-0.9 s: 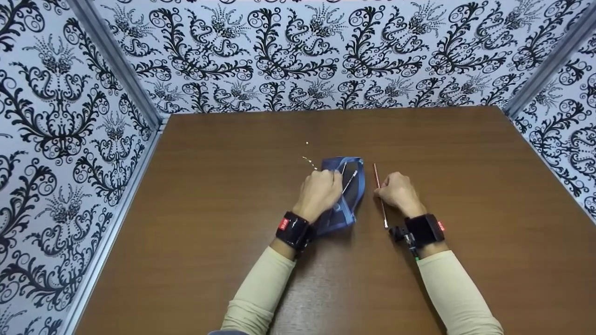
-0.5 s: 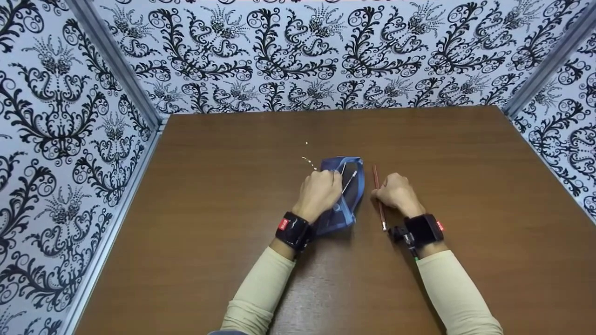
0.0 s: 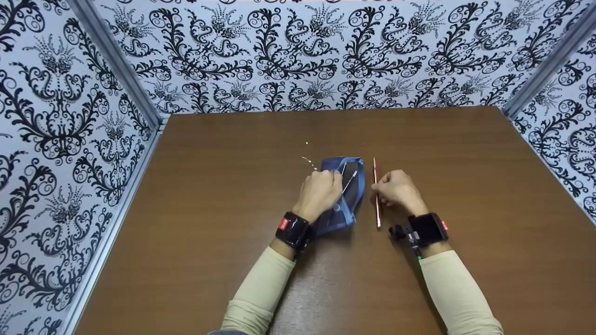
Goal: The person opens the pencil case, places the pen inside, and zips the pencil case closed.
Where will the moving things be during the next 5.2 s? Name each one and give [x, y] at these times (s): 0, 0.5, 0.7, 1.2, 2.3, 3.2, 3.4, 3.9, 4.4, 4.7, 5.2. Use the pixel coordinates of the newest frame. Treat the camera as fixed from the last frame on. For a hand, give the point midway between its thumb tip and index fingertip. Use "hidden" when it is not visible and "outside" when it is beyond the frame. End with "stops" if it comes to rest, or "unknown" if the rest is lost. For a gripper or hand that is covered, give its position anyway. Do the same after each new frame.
blue mesh pencil case: [342, 196] [342, 197] [342, 196] [342, 196] [342, 197] [342, 197] [342, 198] [345, 199] [350, 202] [353, 201] [355, 195]
thin red pen: [377, 193] [378, 180] [379, 177] [384, 168] [372, 166] [351, 188] [350, 188] hidden hidden hidden hidden
right hand: [377, 192] [381, 179] [383, 176] [388, 168] [376, 167] [354, 190] [353, 192] [358, 186] [382, 175] [381, 173] [390, 170]

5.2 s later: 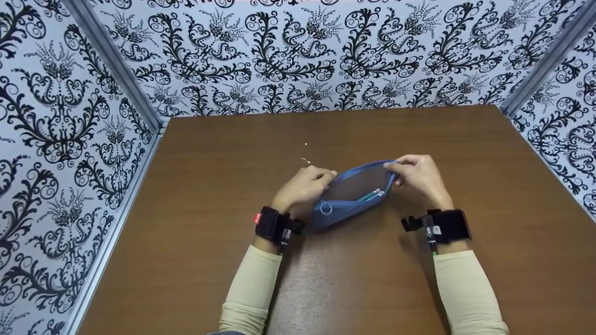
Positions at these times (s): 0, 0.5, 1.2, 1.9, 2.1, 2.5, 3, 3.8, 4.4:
blue mesh pencil case: [353, 195] [359, 184] [358, 183] [359, 182] [359, 182] [360, 182] [360, 183] [349, 187] [333, 190]
left hand: [334, 184] [328, 181] [325, 185] [323, 183] [323, 183] [322, 183] [321, 186] [310, 185] [293, 185]
right hand: [388, 169] [399, 166] [402, 159] [328, 194] [326, 193] [333, 184] [339, 182] [358, 179] [377, 176]

